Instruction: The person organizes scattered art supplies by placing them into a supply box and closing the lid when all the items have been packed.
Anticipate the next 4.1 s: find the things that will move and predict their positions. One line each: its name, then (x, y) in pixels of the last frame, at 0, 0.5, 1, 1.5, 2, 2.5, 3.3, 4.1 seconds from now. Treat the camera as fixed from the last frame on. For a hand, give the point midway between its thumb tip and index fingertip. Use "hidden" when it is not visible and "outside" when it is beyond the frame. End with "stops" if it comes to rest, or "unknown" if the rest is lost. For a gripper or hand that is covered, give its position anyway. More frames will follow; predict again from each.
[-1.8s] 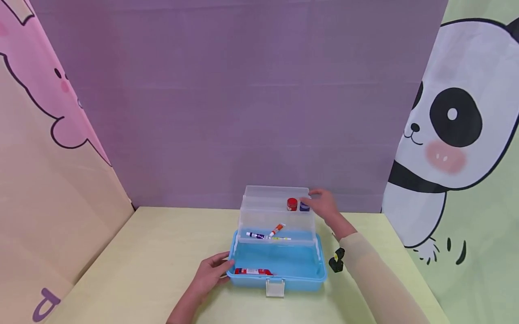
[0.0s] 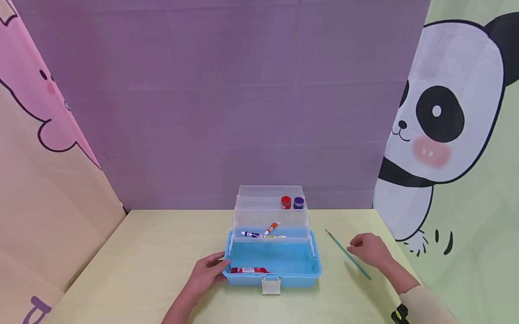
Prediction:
teal paintbrush: (349, 255) (349, 255) (349, 255) (349, 254) (347, 253) (346, 251) (346, 233) (334, 210)
right hand: (339, 245) (349, 262) (356, 273) (355, 272) (356, 270) (360, 266) (363, 247) (352, 223)

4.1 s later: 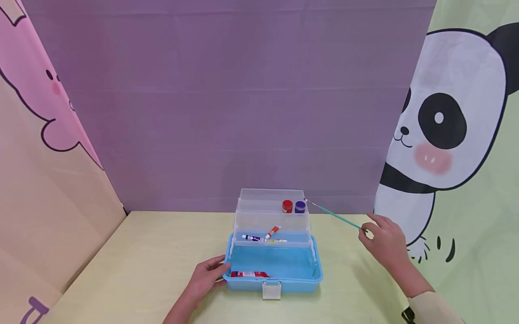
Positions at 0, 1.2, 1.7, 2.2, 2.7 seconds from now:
teal paintbrush: (336, 215) (286, 189) (277, 184) (274, 184) (273, 183)
right hand: (354, 228) (304, 195) (294, 190) (290, 188) (287, 188)

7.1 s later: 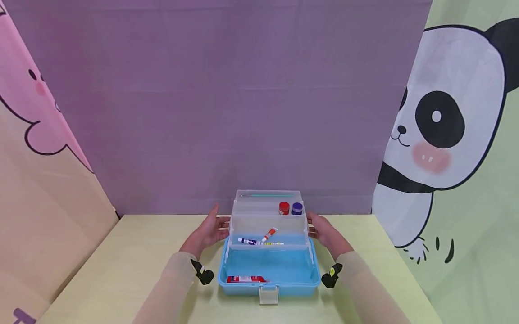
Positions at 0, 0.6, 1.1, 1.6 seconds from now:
right hand: (295, 214) (293, 209) (294, 204) (295, 202)

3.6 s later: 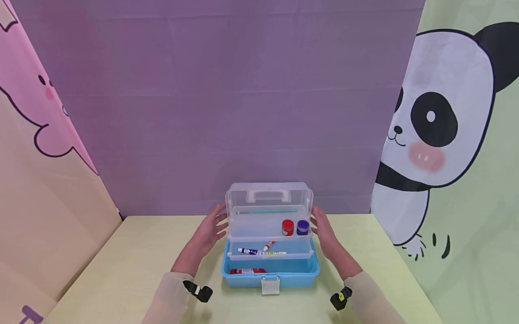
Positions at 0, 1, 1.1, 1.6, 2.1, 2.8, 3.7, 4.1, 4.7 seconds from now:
blue supply box with clear lid: (270, 241) (270, 243) (270, 243) (270, 245) (270, 246) (269, 250) stops
left hand: (218, 204) (221, 210) (222, 210) (223, 211) (223, 213) (223, 220) (228, 226) (228, 230) (227, 234)
right hand: (304, 205) (302, 207) (302, 208) (295, 214) (296, 212) (298, 213) (298, 223) (298, 228) (298, 232)

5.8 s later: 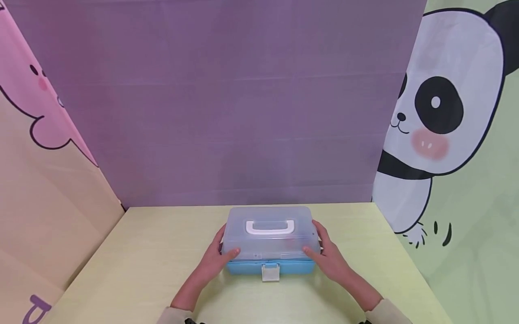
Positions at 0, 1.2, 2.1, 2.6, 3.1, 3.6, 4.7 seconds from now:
right hand: (299, 231) (298, 237) (297, 243) (289, 246) (285, 242) (285, 245) (286, 246)

